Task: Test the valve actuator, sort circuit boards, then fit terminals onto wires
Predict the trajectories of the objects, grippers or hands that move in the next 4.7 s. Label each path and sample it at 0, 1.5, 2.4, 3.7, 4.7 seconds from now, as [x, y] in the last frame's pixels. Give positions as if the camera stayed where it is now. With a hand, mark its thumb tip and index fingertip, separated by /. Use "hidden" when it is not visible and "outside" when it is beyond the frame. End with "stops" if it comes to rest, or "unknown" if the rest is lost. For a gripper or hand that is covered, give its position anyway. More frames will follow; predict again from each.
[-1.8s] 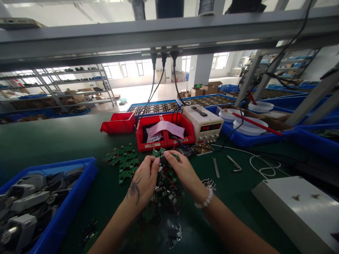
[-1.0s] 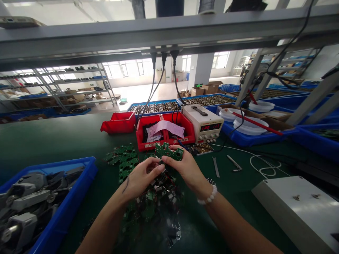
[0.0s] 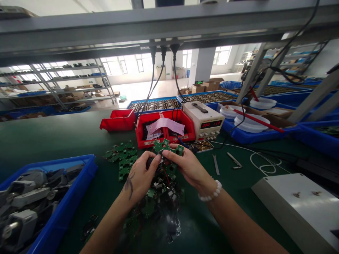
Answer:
green circuit board: [167, 148] [158, 157] [160, 156] hidden hidden
left hand: [160, 155]/[158, 162] [156, 155]/[151, 157] [158, 156]/[153, 157] [127, 158]/[123, 158] [151, 158]/[151, 152]
right hand: [162, 152]/[167, 147] [158, 158]/[163, 156] [157, 167]/[158, 160] [159, 164]/[152, 155] [155, 166]/[153, 160]

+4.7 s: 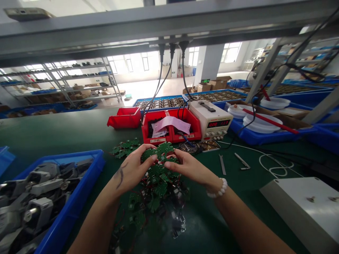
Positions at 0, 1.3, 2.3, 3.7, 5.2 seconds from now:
left hand: [158, 155]/[157, 149] [154, 152]/[151, 142] [134, 141]/[130, 138] [161, 156]/[159, 157] [153, 151]/[149, 152]
right hand: [162, 163]/[160, 157] [159, 165]/[166, 160] [164, 164]/[162, 157] [166, 163]/[166, 155] [157, 171]/[160, 159]

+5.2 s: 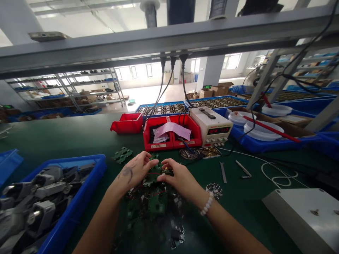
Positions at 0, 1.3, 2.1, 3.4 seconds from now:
left hand: [153, 156]/[150, 157] [159, 166]/[158, 161] [155, 157]/[152, 157] [149, 169]/[147, 159]
right hand: [157, 177]/[160, 165] [162, 172]/[160, 166] [173, 164]/[172, 146] [197, 147]/[197, 156]

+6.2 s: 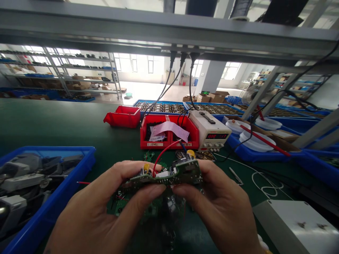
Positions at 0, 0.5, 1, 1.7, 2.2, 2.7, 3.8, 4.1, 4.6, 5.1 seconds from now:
green circuit board with red wires: [162, 178] hidden hidden [174, 197] [177, 198] [183, 195] [187, 191] [185, 191] [186, 190] [182, 193]
right hand: [171, 184]/[176, 177] [189, 212]/[202, 176] [227, 155]/[215, 149] [201, 165]/[183, 158] [200, 159]/[182, 154] [203, 154]/[188, 153] [203, 151]/[188, 149] [200, 150]/[187, 151] [201, 151]/[185, 152] [205, 155]/[191, 152]

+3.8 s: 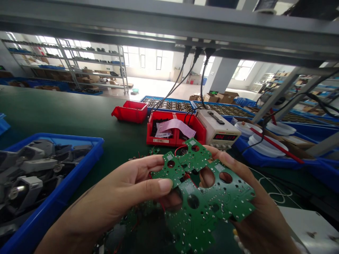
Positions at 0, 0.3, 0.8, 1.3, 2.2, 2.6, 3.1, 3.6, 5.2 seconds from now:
green circuit board with red wires: [199, 187] [197, 187] [198, 186] [194, 189] [186, 181] [184, 179] [181, 177] [180, 176] [180, 162]
left hand: [180, 181]/[186, 160] [180, 180]/[189, 162] [180, 177]/[189, 160] [172, 180]/[180, 161] [174, 180]/[174, 153] [171, 177]/[169, 154] [172, 185]/[177, 160] [171, 185]/[176, 159] [173, 168]/[169, 154]
right hand: [218, 149]/[202, 146] [215, 147]/[200, 148] [216, 149]/[198, 149] [221, 153]/[206, 148] [207, 163]/[201, 154] [206, 166]/[200, 154] [190, 170]/[189, 162] [188, 173]/[188, 161] [179, 173]/[181, 155]

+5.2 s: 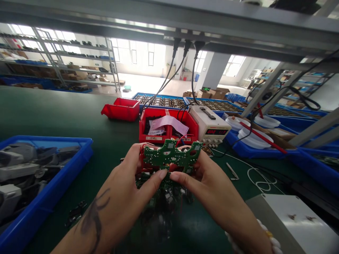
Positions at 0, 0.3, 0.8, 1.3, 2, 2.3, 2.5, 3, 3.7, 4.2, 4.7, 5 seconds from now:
green circuit board with red wires: [171, 158] [168, 155] [169, 154] [176, 155] [166, 162] [170, 161] [177, 155] [182, 154] hidden hidden hidden hidden
pile of green wired circuit boards: [162, 198] [162, 198] [162, 198] [162, 198] [162, 198] [162, 198] [162, 198] [162, 198] [142, 192] [133, 190] [122, 171] [111, 178]
left hand: [164, 165]/[159, 151] [165, 160]/[159, 150] [158, 156]/[158, 149] [166, 160]/[162, 150] [146, 167]/[145, 158] [150, 144]/[146, 137] [170, 162]/[167, 153] [177, 164]/[175, 159] [140, 174]/[135, 160] [123, 230]/[111, 198] [109, 182]/[105, 168] [146, 203]/[154, 196]
right hand: [170, 169]/[172, 152] [167, 164]/[171, 152] [174, 149]/[175, 150] [179, 145]/[180, 147] [157, 159]/[162, 156] [164, 154]/[163, 151] [174, 148]/[173, 143] [177, 150]/[176, 139] [147, 180]/[151, 152] [152, 185]/[163, 168] [154, 158]/[158, 149] [148, 171]/[145, 166]

